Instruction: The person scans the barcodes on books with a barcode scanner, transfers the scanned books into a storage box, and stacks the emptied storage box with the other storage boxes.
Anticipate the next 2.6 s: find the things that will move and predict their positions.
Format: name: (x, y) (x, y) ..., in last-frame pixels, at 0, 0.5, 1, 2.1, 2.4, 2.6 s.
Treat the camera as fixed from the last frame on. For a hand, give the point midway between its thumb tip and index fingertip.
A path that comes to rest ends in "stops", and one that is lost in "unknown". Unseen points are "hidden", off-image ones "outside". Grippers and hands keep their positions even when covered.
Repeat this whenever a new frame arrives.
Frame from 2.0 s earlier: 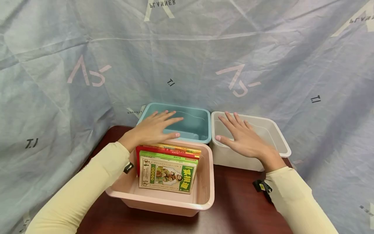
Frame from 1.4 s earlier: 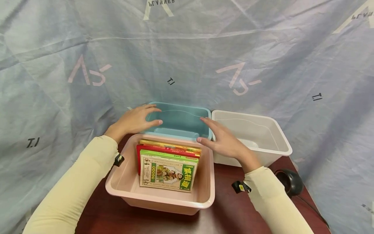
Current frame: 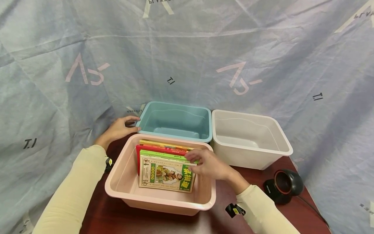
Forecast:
cream book with green title panel: (167, 174) (165, 174) (161, 174) (156, 185) (161, 179) (165, 164)
right hand: (188, 164) (188, 164) (184, 167) (177, 174) (180, 163) (188, 151)

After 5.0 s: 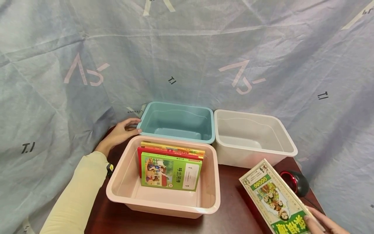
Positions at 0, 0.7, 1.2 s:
cream book with green title panel: (276, 201) (260, 149) hidden
right hand: (307, 207) (297, 152) unknown

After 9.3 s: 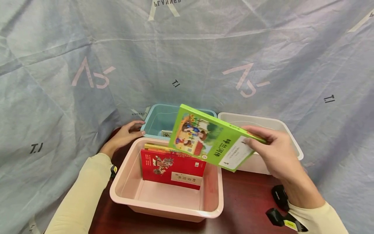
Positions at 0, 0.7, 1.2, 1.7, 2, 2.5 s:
bright green illustrated book: (214, 139) (277, 183) (280, 191) (284, 199) (280, 170) (254, 134)
right hand: (243, 135) (313, 183) unknown

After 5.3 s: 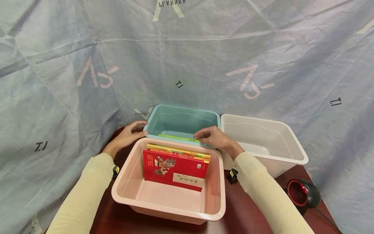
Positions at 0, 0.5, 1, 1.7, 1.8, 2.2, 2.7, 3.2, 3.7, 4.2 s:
red book with white title label: (175, 171) (175, 171) (175, 171) (175, 171) (174, 170) (172, 170) (172, 171) (172, 171) (171, 175) (177, 163)
right hand: (199, 139) (199, 138) (204, 139) (204, 160) (204, 161) (201, 160) (196, 162) (187, 166) (184, 168) (191, 155)

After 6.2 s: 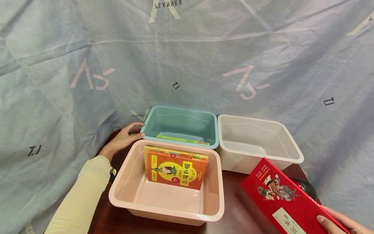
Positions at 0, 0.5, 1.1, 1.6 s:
red book with white title label: hidden hidden (287, 195) (264, 147)

